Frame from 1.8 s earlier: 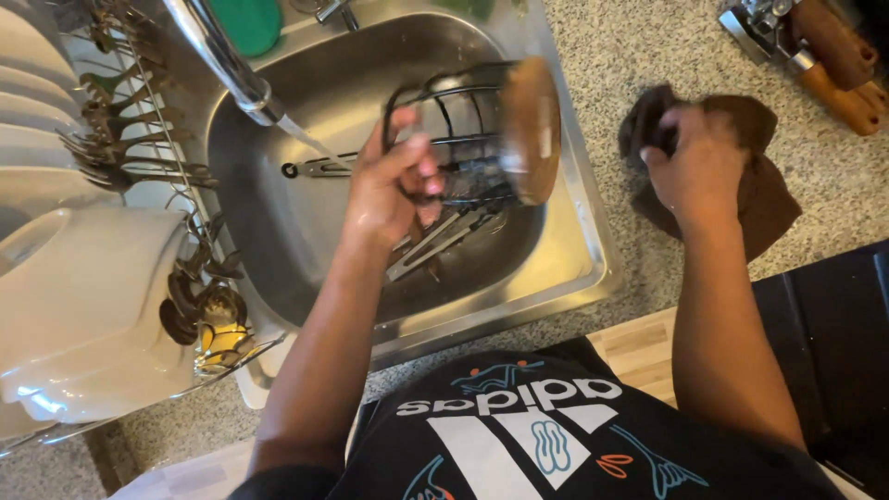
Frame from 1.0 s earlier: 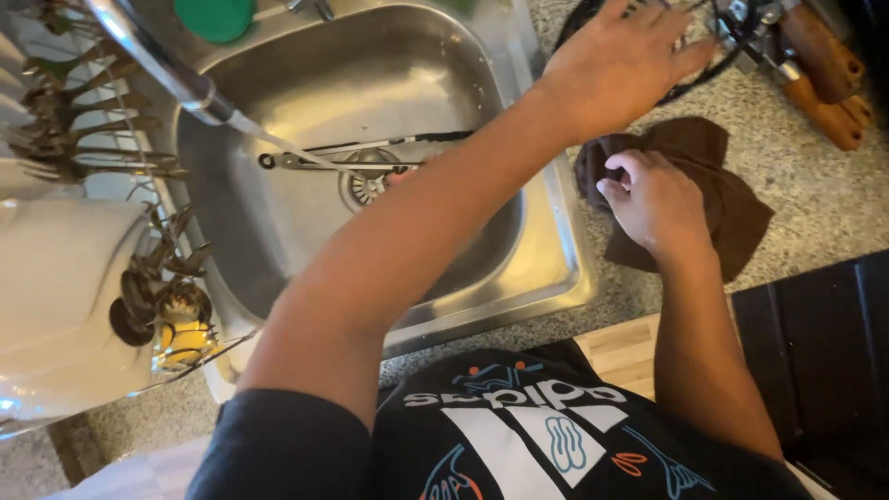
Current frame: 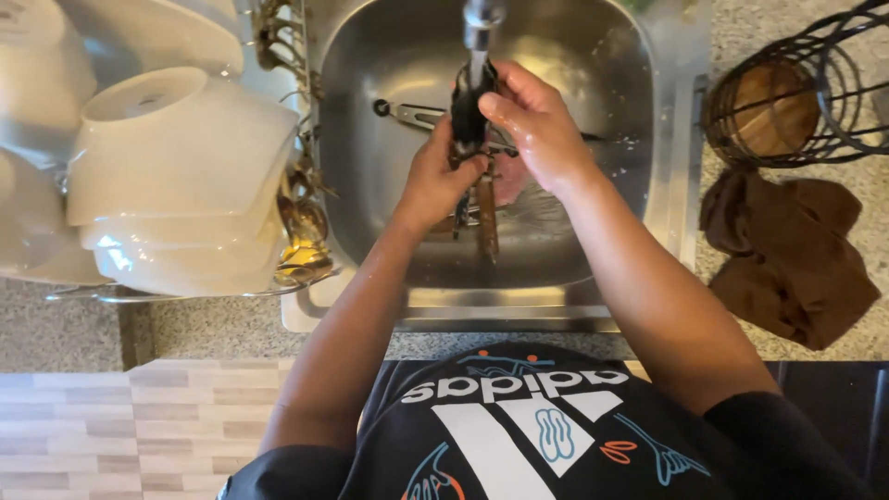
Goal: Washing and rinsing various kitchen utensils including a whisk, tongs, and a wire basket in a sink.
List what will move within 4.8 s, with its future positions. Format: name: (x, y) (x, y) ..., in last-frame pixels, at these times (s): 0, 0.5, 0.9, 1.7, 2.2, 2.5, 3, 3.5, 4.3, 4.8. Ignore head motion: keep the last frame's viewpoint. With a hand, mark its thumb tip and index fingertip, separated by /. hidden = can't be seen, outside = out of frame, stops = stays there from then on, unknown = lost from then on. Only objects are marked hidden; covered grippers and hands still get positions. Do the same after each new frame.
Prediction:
steel tongs with black tips: (468, 132) (449, 136) (456, 150) (457, 139) (461, 154) (456, 171) (456, 119) (451, 101) (445, 90) (557, 86)
steel tongs with black tips: (428, 119) (428, 119) (428, 119) (428, 119) (428, 119) (428, 119) (428, 119) (428, 119) (428, 119) (462, 118)
left hand: (482, 163)/(472, 124) (453, 158)/(465, 125) (455, 154)/(487, 145) (471, 180)/(471, 172) (461, 120)/(470, 136) (462, 128)/(472, 137) (448, 101)/(461, 103) (441, 130)/(442, 110) (411, 121)/(430, 133) (456, 90)/(457, 89)
right hand: (481, 103)/(467, 78) (446, 81)/(420, 58) (453, 96)/(438, 52) (464, 65)/(464, 31) (456, 76)/(439, 93) (443, 128)/(427, 144) (444, 129)/(415, 120) (439, 63)/(433, 45) (422, 103)/(429, 97) (519, 102)/(528, 81)

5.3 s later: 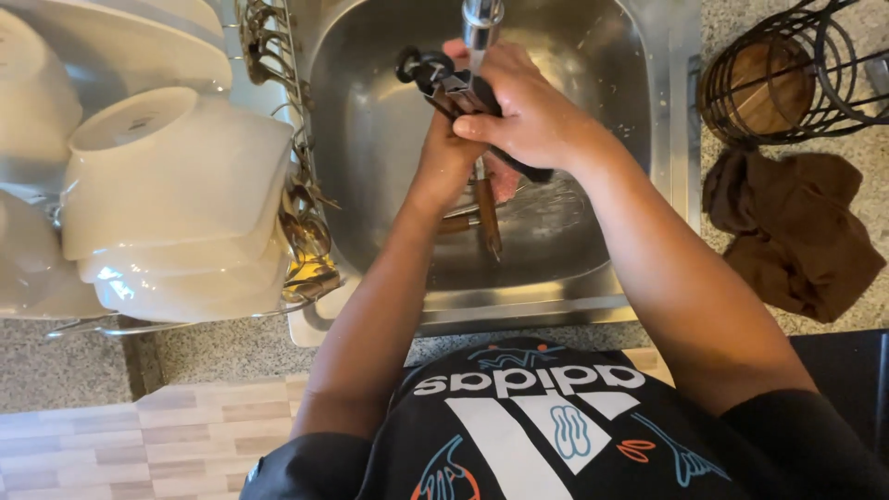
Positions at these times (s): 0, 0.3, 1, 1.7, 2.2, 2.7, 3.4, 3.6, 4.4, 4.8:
steel tongs with black tips: (483, 108) (504, 109) (440, 60) (436, 72) (455, 64) (462, 105) (472, 113) (459, 100) (457, 114) (520, 120)
steel tongs with black tips: (456, 106) (463, 114) (401, 63) (406, 77) (412, 85) (417, 118) (415, 138) (414, 128) (373, 159) (430, 201)
left hand: (494, 127)/(492, 104) (511, 137)/(507, 128) (512, 131)/(487, 117) (487, 135)/(486, 129) (507, 136)/(485, 96) (484, 120)/(468, 85) (478, 132)/(488, 112) (467, 112)/(465, 83) (494, 156)/(477, 133) (495, 145)/(493, 104)
right hand: (460, 125)/(445, 62) (480, 134)/(452, 75) (416, 99)/(416, 45) (434, 129)/(409, 35) (443, 119)/(458, 77) (414, 71)/(428, 30) (422, 89)/(419, 43) (398, 70)/(394, 20) (438, 165)/(417, 80) (564, 152)/(574, 104)

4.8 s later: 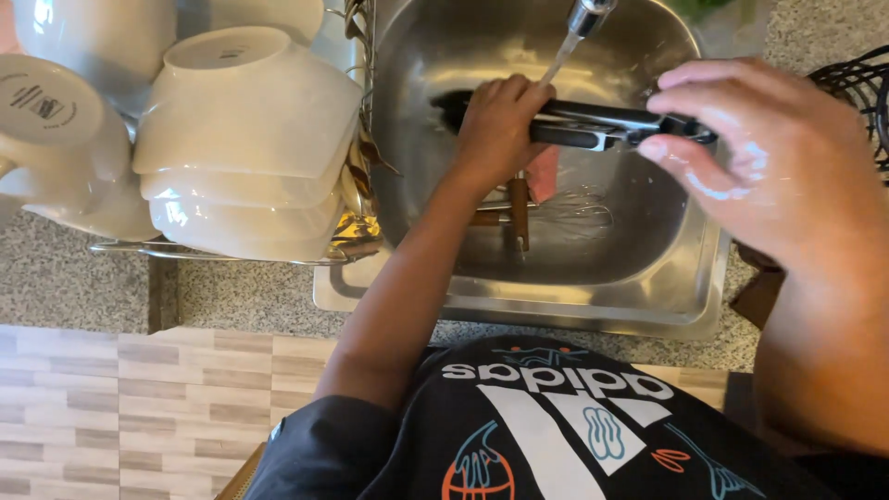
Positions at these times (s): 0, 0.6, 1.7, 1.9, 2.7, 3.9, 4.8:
steel tongs with black tips: (583, 115) (589, 149) (699, 159) (714, 128) (701, 143) (621, 119) (606, 153)
steel tongs with black tips: (572, 135) (584, 167) (689, 192) (699, 166) (683, 177) (621, 134) (595, 168)
left hand: (544, 141)/(551, 100) (556, 184)/(576, 112) (520, 168)/(518, 161) (521, 169)/(513, 164) (555, 212)/(543, 198) (616, 166)/(590, 137) (578, 197)/(568, 151)
right hand: (636, 145)/(654, 100) (647, 212)/(640, 173) (770, 240)/(753, 163) (789, 225)/(770, 145) (730, 246)/(749, 194) (780, 312)/(817, 236) unknown

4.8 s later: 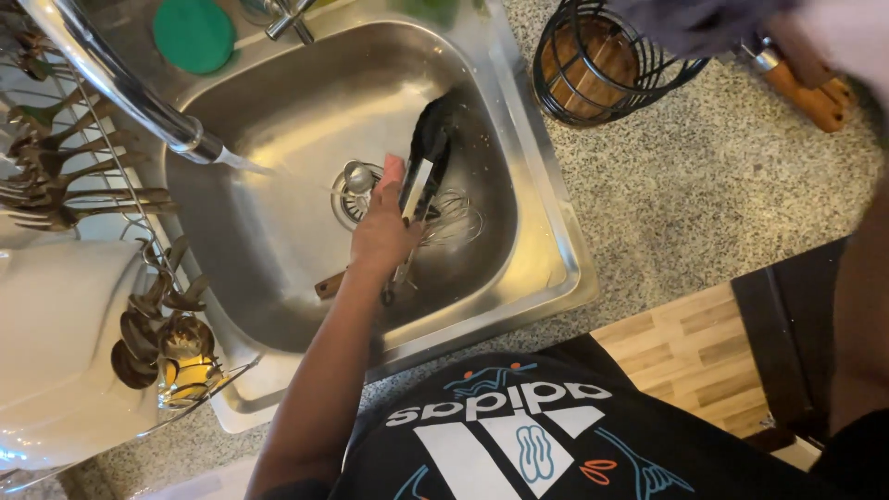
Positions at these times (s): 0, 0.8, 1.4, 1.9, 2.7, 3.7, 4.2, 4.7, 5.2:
black wire utensil basket with wooden base: (611, 58) (574, 228) (604, 234) (557, 212) (567, 211) (492, 175) (554, 123) (635, 66) (635, 55)
brown cloth: hidden (568, 221) (556, 248) (567, 209) (519, 196) (732, 212) (648, 211) stops
steel tongs with black tips: (428, 192) (429, 188) (429, 188) (429, 188) (429, 188) hidden hidden (423, 202) (452, 183)
left hand: (422, 228)/(397, 187) (472, 145)/(542, 142) (545, 190)/(544, 146) (472, 170)/(512, 125) (499, 169)/(514, 110) (407, 141)/(456, 113) (432, 95)/(459, 95) (430, 240)/(389, 205) (460, 231)/(442, 190)

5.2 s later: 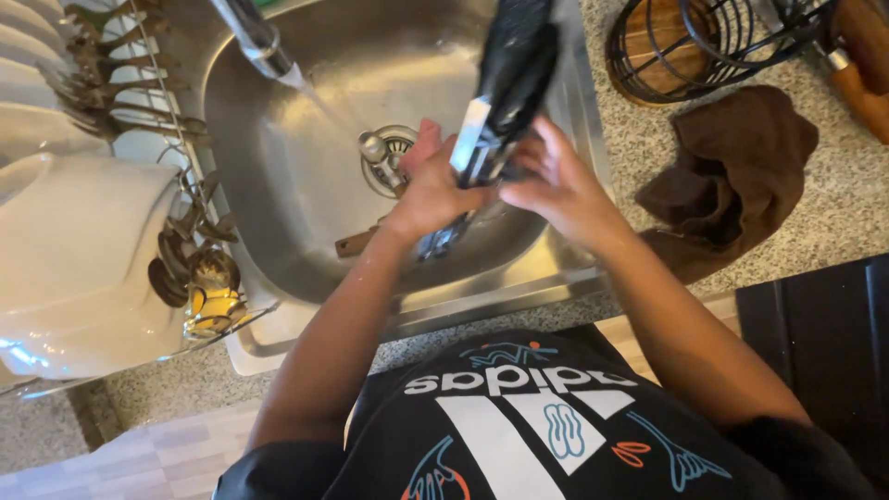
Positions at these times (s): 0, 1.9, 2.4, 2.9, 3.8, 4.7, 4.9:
steel tongs with black tips: (479, 132) hidden hidden (729, 13) stops
steel tongs with black tips: (497, 142) hidden hidden (737, 31) stops
metal scoop with wooden handle: (381, 158) (394, 140) (384, 168) (322, 148) (312, 127) (478, 110) (473, 139)
left hand: (499, 193)/(485, 149) (405, 173)/(403, 148) (389, 149)/(390, 158) (361, 158)/(363, 144) (405, 181)/(411, 169) (438, 215)/(419, 211) (421, 215)/(416, 206)

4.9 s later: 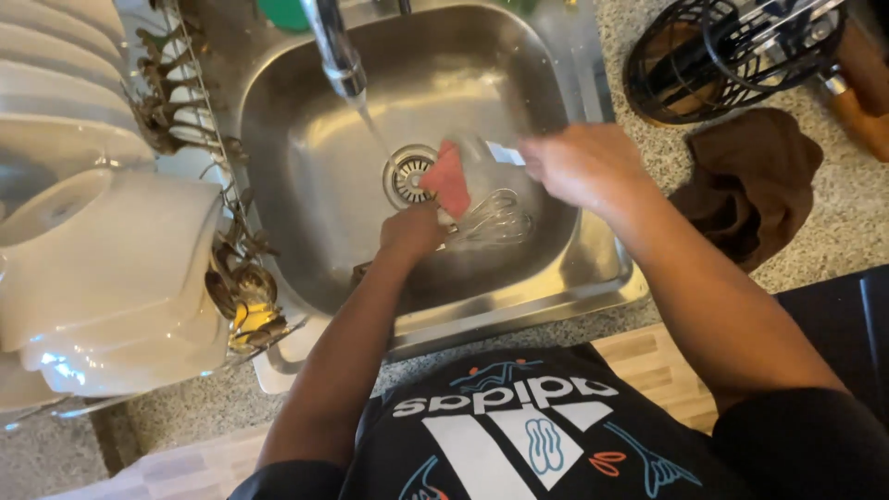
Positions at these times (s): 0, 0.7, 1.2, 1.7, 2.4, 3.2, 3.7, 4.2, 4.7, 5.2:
pink sponge: (447, 178) (448, 169) (434, 149) (434, 149) (434, 149) (434, 149) (458, 143) (324, 120) (358, 120) (320, 116)
pair of wire whisks: (456, 236) (456, 236) (459, 228) (439, 196) (392, 174) (367, 171) (392, 171) (396, 206) (375, 169) (380, 183)
left hand: (443, 231)/(437, 222) (455, 198)/(431, 162) (464, 216)/(455, 196) (447, 218)/(442, 202) (429, 196)/(418, 177) (397, 158)/(405, 162) (430, 169)/(425, 158) (416, 165)/(409, 176) (419, 167)/(411, 172) (432, 168)/(416, 184)
right hand: (532, 168)/(536, 172) (552, 167)/(553, 157) unknown

